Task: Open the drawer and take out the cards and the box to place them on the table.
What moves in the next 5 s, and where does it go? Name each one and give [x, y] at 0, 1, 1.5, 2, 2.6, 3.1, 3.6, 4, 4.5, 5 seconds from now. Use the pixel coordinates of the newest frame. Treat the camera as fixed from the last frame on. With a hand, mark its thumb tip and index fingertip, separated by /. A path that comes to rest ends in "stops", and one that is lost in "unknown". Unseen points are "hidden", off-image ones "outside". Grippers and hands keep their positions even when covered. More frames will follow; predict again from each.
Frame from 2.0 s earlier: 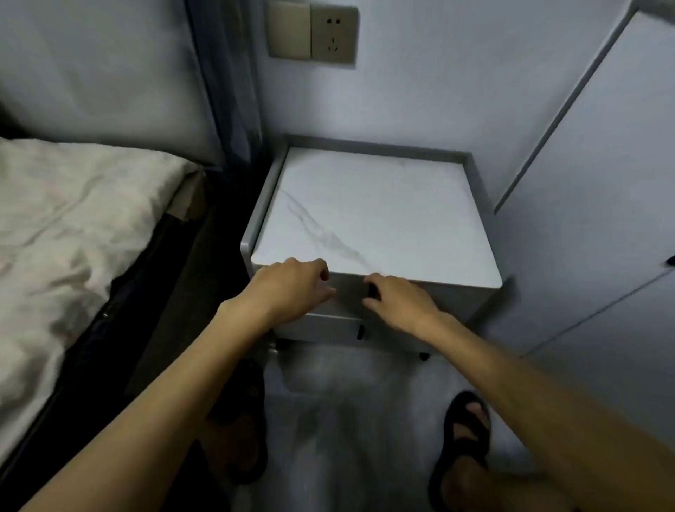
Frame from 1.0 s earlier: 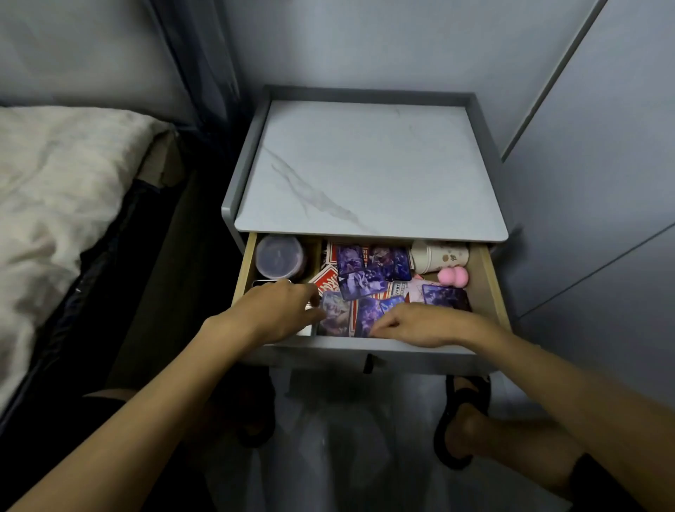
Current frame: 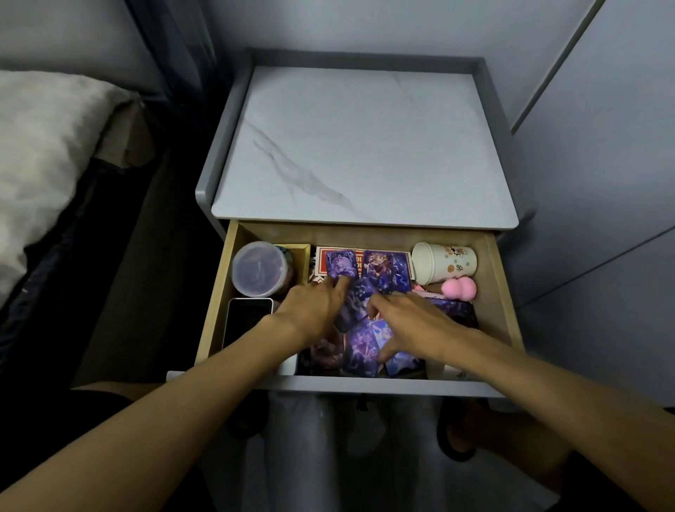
bunch of purple and maroon picture cards: [343, 317] [317, 268] [313, 269] [312, 269] [337, 278] [328, 262] [273, 153] [296, 151] [277, 170] [277, 170]
bunch of blue-purple picture cards: [378, 336] [365, 278] [367, 281] [367, 285] [371, 295] [390, 280] [357, 157] [345, 161] stops
purple picture card: [390, 271] [390, 271] [390, 271] [390, 271] [390, 271] [390, 271] [390, 271] [390, 271] [403, 292] [396, 271]
dark purple picture card: [454, 312] [454, 312] [454, 312] [454, 312] [454, 312] [454, 312] [454, 312] [454, 312] [447, 311] [431, 297]
left hand: [334, 323]/[347, 273] [312, 258]/[306, 248] [311, 257]/[306, 248] [308, 259]/[302, 251] [321, 273]/[320, 265] [315, 262]/[302, 250] [268, 148]/[254, 132] [310, 169]/[303, 138] [391, 293]/[407, 269] [394, 277]/[391, 262]
right hand: [376, 359]/[370, 311] [363, 267]/[383, 269] [365, 278]/[378, 259] [359, 281]/[365, 237] [354, 285]/[354, 269] [383, 262]/[394, 260] [355, 126]/[370, 139] [385, 194]/[383, 187] [442, 320]/[424, 287] [412, 308]/[413, 291]

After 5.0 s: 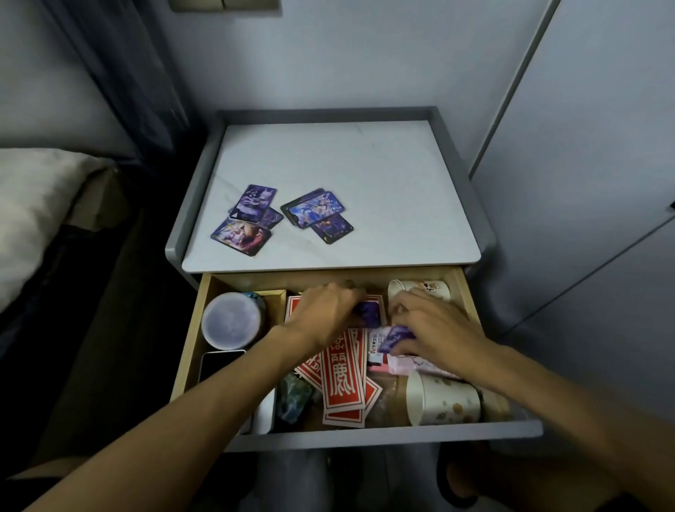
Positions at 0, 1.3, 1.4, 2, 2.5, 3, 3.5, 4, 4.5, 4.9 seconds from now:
purple picture card: [365, 314] [324, 217] stops
dark purple picture card: [399, 339] [344, 247] stops
white tin box with black inside: [221, 369] [227, 409] [227, 410] [145, 312] [127, 288] [241, 181] [301, 141] [304, 121] [304, 120] [299, 143]
metal tin lid: [264, 412] [270, 403] [271, 400] [189, 298] [173, 273] [289, 178] [341, 141] [343, 113] [376, 118] [389, 138]
round clear plastic jar: [233, 321] [233, 321] [233, 321] [226, 329] [230, 313] [392, 188] [397, 175] stops
left hand: [366, 318]/[363, 302] [277, 369]/[282, 350] [273, 366]/[280, 351] [158, 295]/[145, 288] [140, 269]/[141, 270] [244, 182]/[251, 198] [299, 145]/[298, 159] [304, 128]/[306, 139] [301, 118]/[294, 114] [295, 131]/[293, 130]
right hand: [386, 349]/[387, 330] [340, 239]/[355, 209] [340, 242]/[349, 215] [227, 323]/[258, 296] [232, 311]/[245, 314] [390, 171]/[391, 184] [397, 155]/[399, 166] [357, 126]/[354, 104] [403, 119]/[385, 110] [404, 130]/[399, 133]

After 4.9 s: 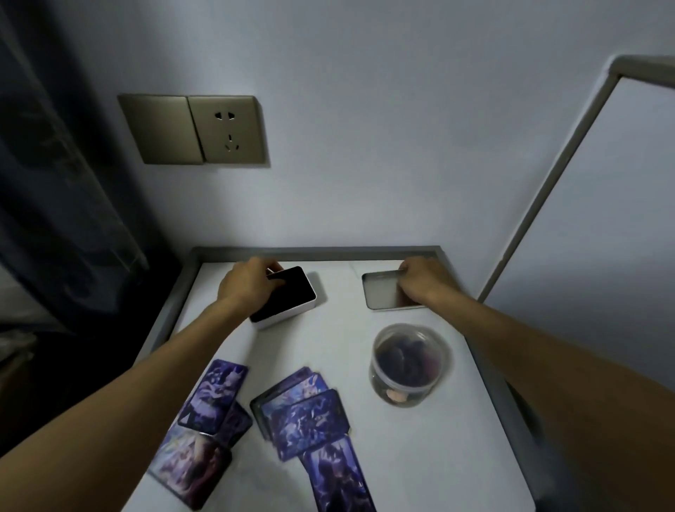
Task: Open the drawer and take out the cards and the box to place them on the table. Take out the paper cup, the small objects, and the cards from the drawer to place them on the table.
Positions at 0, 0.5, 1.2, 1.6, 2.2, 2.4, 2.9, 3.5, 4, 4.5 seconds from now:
white tin box with black inside: [283, 296] [282, 294] [222, 296] stops
metal tin lid: [390, 290] [412, 290] [403, 296] stops
patterned paper cup: outside outside outside outside outside outside outside [384, 503] [393, 260] [388, 260]
patterned paper cup: outside outside outside outside outside outside outside outside [280, 290] [299, 264]
left hand: [279, 278]/[278, 274] [289, 318]/[288, 282] [279, 409]/[279, 377] outside outside outside outside outside [250, 284]/[256, 273] [273, 263]/[281, 252]
right hand: [407, 279]/[401, 278] [371, 294]/[370, 274] [308, 442]/[290, 425] outside outside outside outside outside/[358, 511] [390, 291]/[388, 229] [387, 277]/[379, 237]

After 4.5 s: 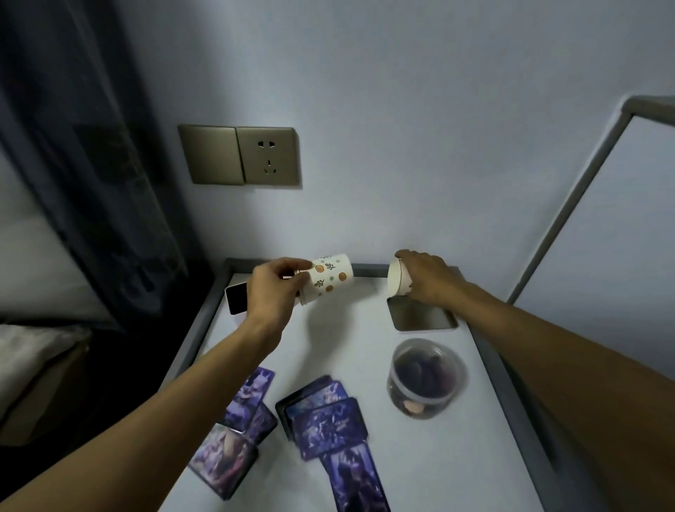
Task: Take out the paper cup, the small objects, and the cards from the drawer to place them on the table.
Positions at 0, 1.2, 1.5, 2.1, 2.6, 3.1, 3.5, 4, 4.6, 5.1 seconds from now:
white tin box with black inside: [241, 299] [256, 304] stops
patterned paper cup: [325, 278] [256, 269] [253, 267] stops
square wooden tray: hidden hidden hidden outside outside outside outside [261, 419] [329, 324] [329, 337]
round blue character badge: outside outside outside outside outside outside hidden hidden hidden [333, 334]
pink tissue packet: outside outside outside outside outside outside outside [426, 449] [397, 324] [396, 332]
pink heart-shaped sponge: hidden hidden hidden hidden hidden hidden hidden [439, 402] [382, 296] [366, 290]
left hand: [302, 276]/[310, 266] [234, 281]/[241, 259] [237, 286]/[233, 267] outside outside outside outside [217, 455]/[260, 374] [315, 347]/[342, 323] [338, 341]/[341, 322]
right hand: [405, 294]/[399, 256] [282, 329]/[273, 323] [280, 327]/[271, 315] outside outside outside outside [415, 442]/[418, 369] [395, 323]/[373, 297] [359, 311]/[365, 292]

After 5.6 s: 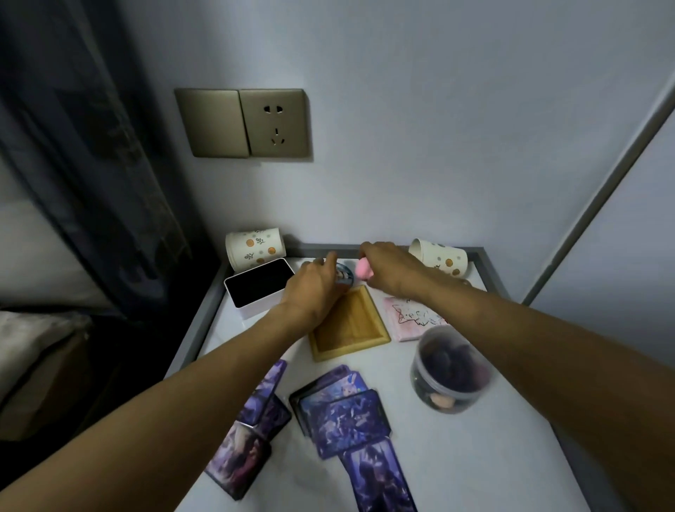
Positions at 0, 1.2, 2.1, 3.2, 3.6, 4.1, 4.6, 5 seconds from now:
dark blue square badge packet: hidden outside outside outside outside outside [261, 342] [261, 322]
small green patterned card: hidden outside outside outside outside outside [364, 293] [361, 288]
red and white sachet: outside outside outside outside outside outside [374, 307] [368, 300]
left hand: [349, 283]/[335, 261] outside outside outside outside [315, 493]/[310, 508] [248, 334]/[247, 329] [247, 316]/[240, 305]
right hand: [371, 279]/[366, 261] outside outside outside outside [337, 511]/[325, 493] [372, 284]/[374, 295] [367, 268]/[372, 289]

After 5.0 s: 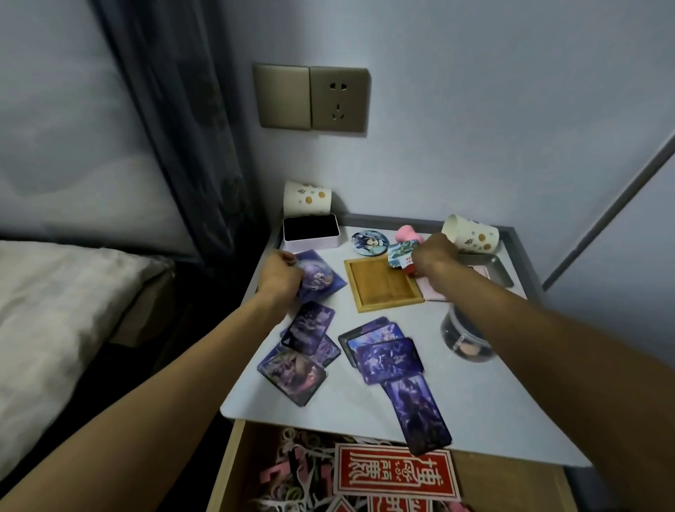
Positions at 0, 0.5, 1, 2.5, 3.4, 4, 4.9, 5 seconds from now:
red and white sachet: [409, 264] [369, 271] [348, 253] [351, 259] stops
bunch of long red calligraphy cards: [390, 505] [390, 505] [390, 505] outside [318, 482] [345, 436] [434, 394] [472, 384]
long red calligraphy card: [397, 472] [397, 472] [397, 472] [397, 472] outside outside [528, 486] [573, 446]
left hand: [300, 271]/[295, 262] [326, 280]/[302, 250] [326, 291]/[315, 264] outside outside outside [519, 455]/[513, 438] [524, 417]/[495, 390]
right hand: [408, 237]/[412, 256] [364, 254]/[376, 247] [372, 258]/[370, 246] outside/[394, 488] outside outside [526, 492]/[561, 420] [562, 453]/[591, 397]

